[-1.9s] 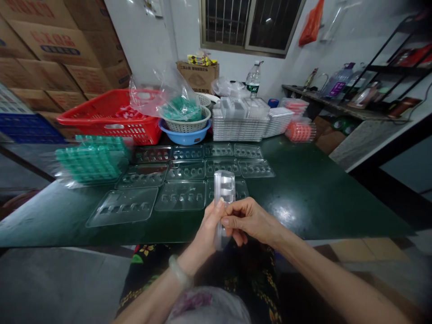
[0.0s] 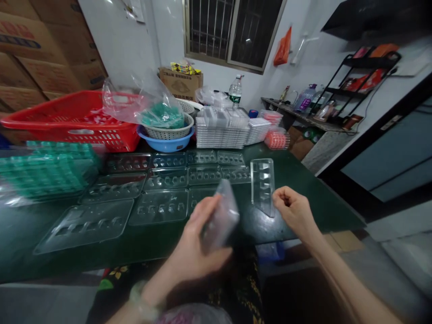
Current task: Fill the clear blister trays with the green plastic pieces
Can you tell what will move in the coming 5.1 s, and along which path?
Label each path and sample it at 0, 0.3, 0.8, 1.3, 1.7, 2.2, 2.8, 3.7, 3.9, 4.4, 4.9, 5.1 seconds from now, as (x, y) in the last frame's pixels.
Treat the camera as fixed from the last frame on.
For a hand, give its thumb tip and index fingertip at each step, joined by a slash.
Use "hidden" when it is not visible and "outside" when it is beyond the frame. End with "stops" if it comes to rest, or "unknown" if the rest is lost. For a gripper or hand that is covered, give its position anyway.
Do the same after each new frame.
stack of clear blister trays: (220, 218) (211, 216) (168, 195) (169, 196) (169, 196) (169, 196) (169, 196) (169, 196) (169, 196) (175, 191) (173, 187) (173, 176)
clear blister tray: (263, 186) (279, 190) (232, 205) (212, 216) (209, 211) (205, 210) (206, 214) (247, 195) stops
clear blister tray: hidden hidden hidden hidden hidden hidden hidden (219, 226) (225, 226) (270, 161) (253, 158) (255, 160)
left hand: (223, 244)/(218, 200) (207, 240)/(208, 202) (212, 202)/(198, 173) (197, 205)/(214, 194) (188, 206)/(211, 194) (184, 205)/(206, 190) (206, 207)/(198, 186) (219, 212)/(206, 190) (231, 219)/(218, 193) (174, 208)/(168, 181) (164, 201)/(166, 179) (174, 195)/(170, 171)
right hand: (274, 197)/(276, 201) (287, 200)/(287, 203) (239, 216)/(240, 223) (203, 232)/(205, 224) (199, 233)/(199, 230) (196, 233)/(196, 231) (216, 223)/(211, 228) (235, 234)/(233, 231) (227, 246)/(226, 251) (275, 174)/(272, 175) (266, 165)/(263, 162) (239, 173)/(236, 177)

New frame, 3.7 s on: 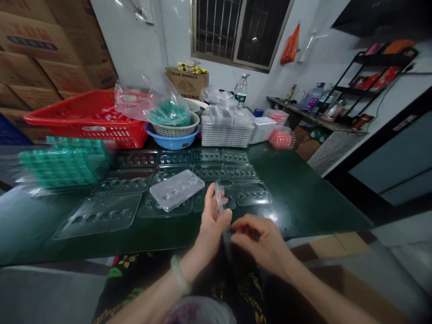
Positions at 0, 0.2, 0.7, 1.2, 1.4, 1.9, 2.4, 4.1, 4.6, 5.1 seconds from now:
stack of clear blister trays: (177, 189) (177, 189) (181, 186) (179, 183) (180, 171) (197, 207) (189, 225) hidden (224, 199) (232, 210)
clear blister tray: (223, 221) (229, 220) (275, 160) (258, 157) stops
left hand: (223, 206)/(211, 186) (236, 213)/(223, 188) (180, 202)/(175, 177) (171, 195)/(173, 175) (180, 189)/(177, 167) (193, 208)/(195, 187) (174, 204)/(202, 240) unknown
right hand: (239, 228)/(237, 225) (231, 239)/(230, 244) (280, 173)/(277, 174) (271, 164)/(267, 161) (244, 170)/(241, 174) (197, 216)/(202, 223) (186, 229)/(190, 246) (282, 182)/(277, 181) (252, 186)/(249, 188) (230, 212)/(232, 226)

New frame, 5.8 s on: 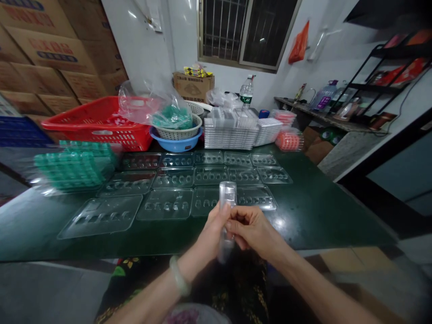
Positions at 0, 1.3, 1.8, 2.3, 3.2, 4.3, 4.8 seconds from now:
stack of clear blister trays: (227, 219) (227, 223) (206, 209) (200, 217) (206, 222) (203, 228) (207, 234)
clear blister tray: hidden hidden (301, 198) (297, 203) (289, 193) (286, 190) (286, 190)
clear blister tray: hidden hidden (317, 193) (325, 205) (343, 201) (306, 224) (305, 216)
left hand: (228, 204)/(238, 215) (232, 212)/(235, 212) (207, 198)/(210, 187) (203, 206)/(206, 189) (208, 209)/(211, 193) (207, 217)/(211, 197) (209, 221)/(214, 201)
right hand: (226, 223)/(228, 233) (229, 229)/(230, 239) (314, 215)/(313, 219) (312, 224)/(308, 225) (305, 209)/(298, 208) (305, 204)/(305, 196) (299, 234)/(296, 226)

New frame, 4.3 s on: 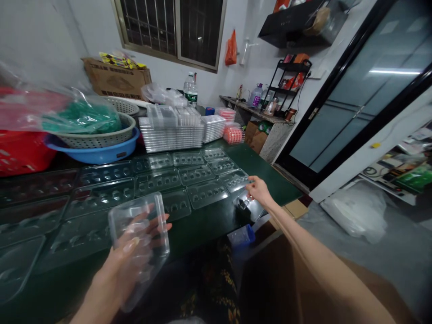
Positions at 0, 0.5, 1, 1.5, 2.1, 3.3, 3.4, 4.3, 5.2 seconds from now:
stack of clear blister trays: (140, 248) (146, 252) (153, 257) (155, 266) (143, 270) (131, 266) (106, 268) (156, 259) (204, 183)
clear blister tray: hidden hidden hidden hidden hidden (178, 241) (200, 218) (212, 215) (212, 215)
left hand: (140, 233)/(151, 208) (143, 237)/(156, 212) (143, 245)/(164, 222) (132, 255)/(176, 242) (119, 258)/(170, 240) (127, 253)/(143, 231) (100, 255)/(123, 228) (153, 246)/(168, 228) (200, 174)/(214, 189)
right hand: (248, 188)/(248, 181) (246, 214)/(244, 209) (222, 224)/(223, 216) (145, 290)/(147, 295) (133, 285)/(139, 298) (194, 235)/(196, 243) (210, 234)/(211, 240) (193, 255)/(194, 248) (202, 184)/(206, 194)

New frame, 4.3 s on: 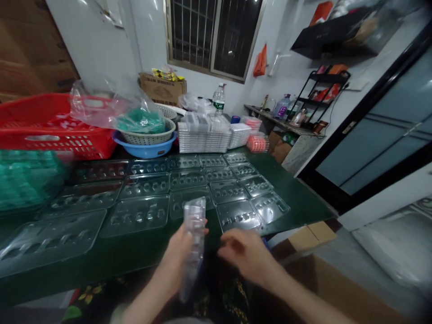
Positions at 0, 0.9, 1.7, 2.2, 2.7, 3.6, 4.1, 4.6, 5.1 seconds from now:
stack of clear blister trays: (193, 243) (234, 184) (229, 178) (221, 186) (221, 189) (204, 178) (198, 179) (203, 181) (211, 177)
clear blister tray: hidden hidden hidden hidden hidden (261, 147) (256, 156) stops
left hand: (194, 231)/(201, 220) (231, 176)/(242, 191) (230, 172)/(235, 184) (219, 179)/(231, 195) (219, 181)/(227, 198) (204, 171)/(210, 167) (199, 169)/(202, 169) (202, 173)/(207, 172) (210, 166)/(214, 168)
right hand: (222, 248)/(222, 242) (233, 185)/(236, 194) (233, 174)/(235, 184) (226, 179)/(226, 189) (225, 180)/(227, 191) (268, 155)/(267, 157) (260, 163)/(258, 164) (257, 164)/(257, 161) (260, 160)/(259, 160)

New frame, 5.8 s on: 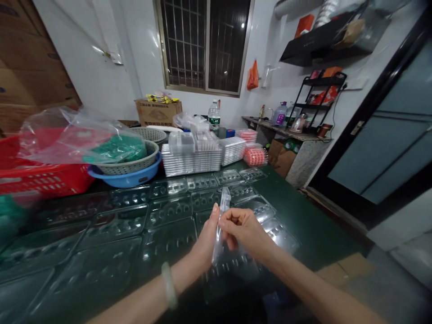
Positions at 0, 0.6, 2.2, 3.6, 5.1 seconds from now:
stack of clear blister trays: (221, 225) (231, 235) (204, 223) (224, 232) hidden
clear blister tray: hidden (246, 237) (243, 189) (257, 190) hidden
left hand: (217, 206)/(231, 241) (222, 217)/(247, 247) (205, 220)/(211, 208) unknown
right hand: (223, 220)/(226, 232) (231, 230)/(233, 247) (261, 207)/(261, 211) (231, 221)/(237, 236) (223, 180)/(220, 180)

